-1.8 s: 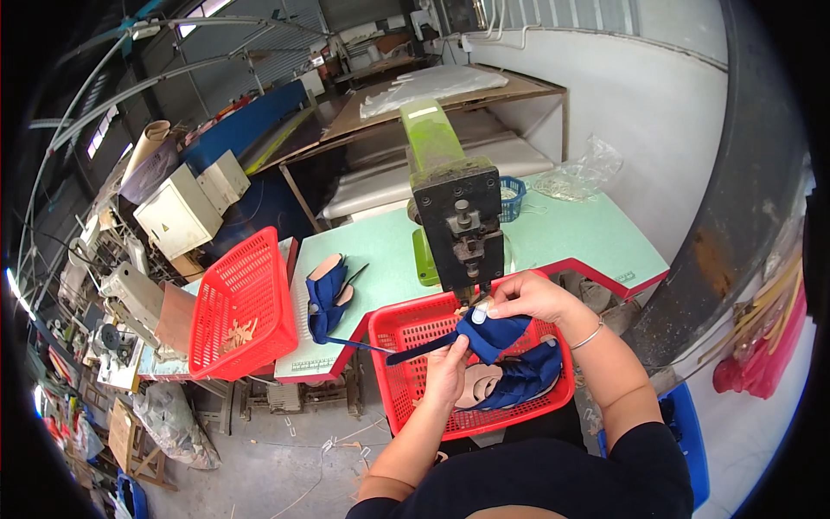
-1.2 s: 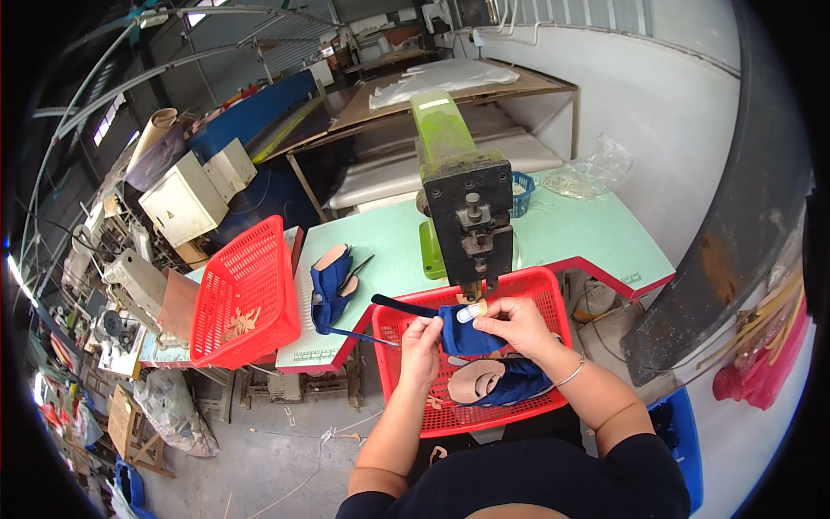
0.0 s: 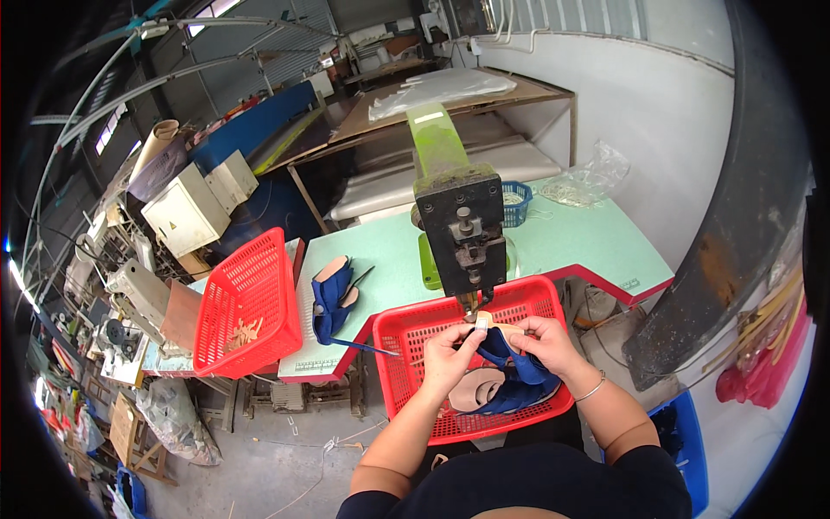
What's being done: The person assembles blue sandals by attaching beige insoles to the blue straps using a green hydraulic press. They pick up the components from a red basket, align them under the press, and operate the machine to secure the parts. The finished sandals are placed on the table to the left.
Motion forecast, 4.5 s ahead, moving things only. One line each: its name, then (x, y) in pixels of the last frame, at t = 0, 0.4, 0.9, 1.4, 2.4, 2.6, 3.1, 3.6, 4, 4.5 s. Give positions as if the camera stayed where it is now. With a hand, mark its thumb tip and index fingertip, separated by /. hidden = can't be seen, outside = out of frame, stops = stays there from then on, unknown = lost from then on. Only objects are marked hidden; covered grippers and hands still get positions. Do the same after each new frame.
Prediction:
blue sandal upper with beige lining: (503, 349) (504, 342) (515, 321) (509, 292) (492, 318) (488, 321) (459, 338) (475, 394) (292, 221) (329, 279)
left hand: (478, 334)/(479, 329) (477, 328)/(478, 328) (475, 329)/(478, 328) (483, 328)/(490, 325) (459, 305)/(460, 306) (456, 303)/(457, 304) (416, 330)/(419, 329) (453, 372)/(454, 355) (303, 253)/(296, 251) (361, 329)/(338, 284)
right hand: (511, 339)/(509, 338) (513, 329)/(511, 328) (509, 312)/(515, 308) (497, 280)/(491, 275) (508, 305)/(507, 298) (503, 312)/(505, 304) (473, 325)/(491, 318) (484, 361)/(475, 369) (516, 366)/(511, 369) (531, 377)/(528, 381)

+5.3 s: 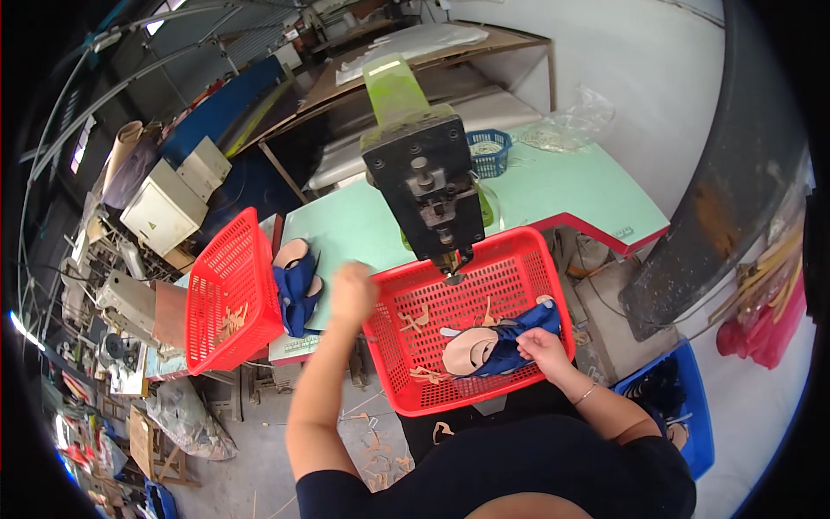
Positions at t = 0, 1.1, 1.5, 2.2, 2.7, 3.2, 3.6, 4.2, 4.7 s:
blue sandal upper with beige lining: (485, 352) (469, 349) (454, 332) (457, 314) (488, 333) (487, 333) (483, 314) (475, 300) (451, 312)
left hand: (376, 291)/(373, 279) (467, 352)/(469, 349) (471, 341)/(467, 338) (471, 341)/(465, 321) (475, 327)/(466, 311) (475, 324)/(473, 314) (472, 304)/(470, 303) (455, 289)/(455, 293) (424, 302)/(430, 303)
right hand: (520, 340)/(519, 341) (486, 342)/(474, 334) (481, 328)/(476, 329) (486, 338)/(487, 328) (488, 307)/(489, 301) (497, 297)/(490, 298) (505, 277)/(499, 284) (497, 264)/(496, 275) (467, 275)/(468, 288)

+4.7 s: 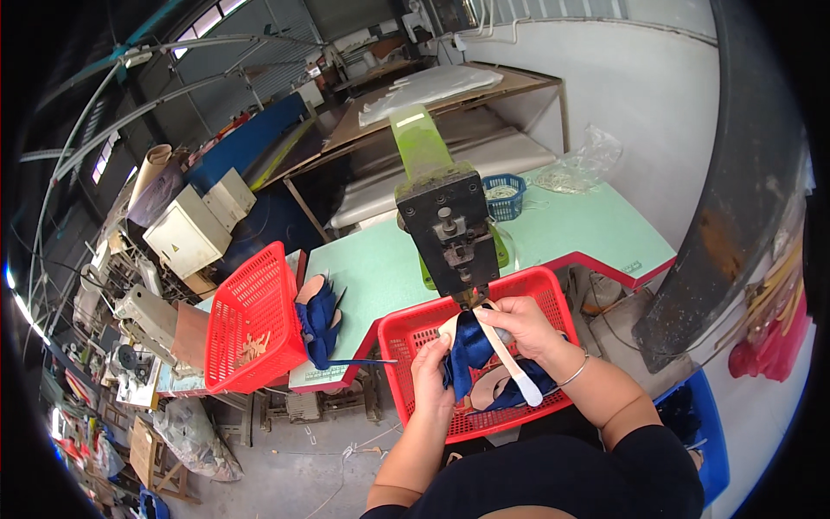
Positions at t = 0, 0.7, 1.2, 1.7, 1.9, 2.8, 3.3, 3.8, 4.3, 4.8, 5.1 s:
blue sandal upper with beige lining: (468, 345) (467, 349) (476, 344) (496, 333) (494, 333) (492, 329) (472, 342) (488, 360) (477, 337) (467, 345) (481, 348)
left hand: (444, 336)/(449, 337) (441, 345)/(450, 339) (472, 334)/(471, 326) (477, 334)/(478, 329) (473, 334)/(473, 329) (458, 346)/(463, 344) (452, 330)/(449, 328) (472, 350)/(471, 347) (468, 318)/(463, 318) (451, 328)/(451, 328) (464, 339)/(462, 335)
right hand: (484, 311)/(485, 323) (476, 318)/(478, 322) (479, 314)/(478, 308) (509, 315)/(500, 315) (506, 314)/(497, 315) (484, 316)/(490, 311) (471, 331)/(489, 323) (493, 356)/(497, 345) (495, 334)/(497, 330) (481, 346)/(484, 340) (489, 352)/(484, 339)

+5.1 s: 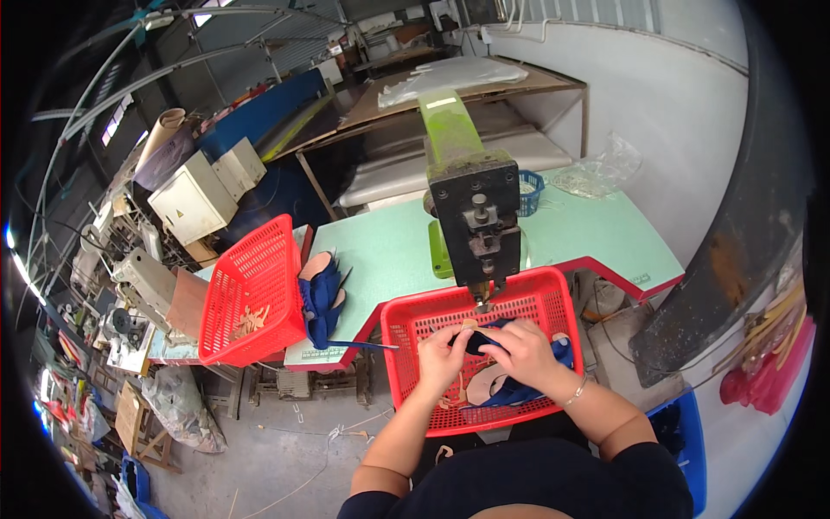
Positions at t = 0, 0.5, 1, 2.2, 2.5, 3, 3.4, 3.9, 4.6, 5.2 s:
blue sandal upper with beige lining: (485, 343) (519, 345) (519, 336) (517, 289) (510, 310) (505, 315) (507, 317) (497, 330) (465, 371) (473, 392)
left hand: (469, 332)/(467, 328) (490, 326)/(492, 325) (488, 315)/(489, 321) (485, 316)/(492, 319) (466, 307)/(471, 308) (473, 292)/(473, 287) (472, 288)/(474, 287) (447, 303)/(450, 305) (442, 380)/(433, 359) (440, 374)/(445, 357)
right hand: (494, 348)/(490, 334) (520, 334)/(517, 328) (522, 318)/(519, 317) (499, 275)/(497, 275) (508, 286)/(504, 288) (514, 299)/(511, 291) (514, 303)/(512, 295) (493, 312)/(509, 304) (477, 394)/(475, 393) (469, 357)/(456, 366)

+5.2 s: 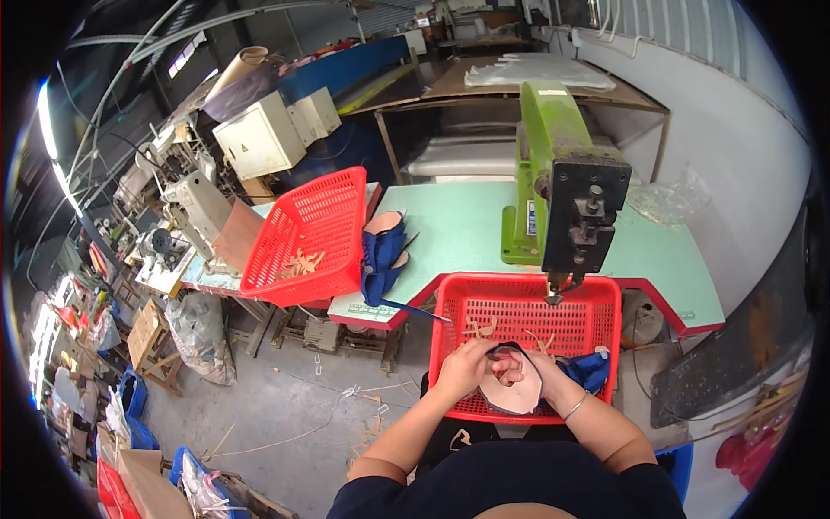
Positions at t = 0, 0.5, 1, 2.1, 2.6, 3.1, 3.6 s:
blue sandal upper with beige lining: (511, 383) (389, 182) (399, 215) (424, 223) (427, 219) (399, 236) (383, 233)
stack of blue sandal uppers: (381, 275) (381, 275) (381, 275) (381, 275) (420, 245) (381, 258) (349, 255)
red plastic basket with beige scraps: (309, 240) (309, 240) (309, 240) (303, 230) (305, 221) stops
left hand: (485, 356)/(495, 340) (378, 205)/(367, 199) (402, 287)/(407, 232) (297, 264)/(295, 266) (414, 250)/(419, 213) (409, 288)/(405, 258) (474, 312)/(478, 302)
right hand: (517, 347)/(502, 352) (554, 367)/(546, 369) (573, 388)/(566, 390) (561, 387)/(555, 389) (557, 390)/(552, 392) (563, 399)/(557, 401) (569, 381)/(569, 380)

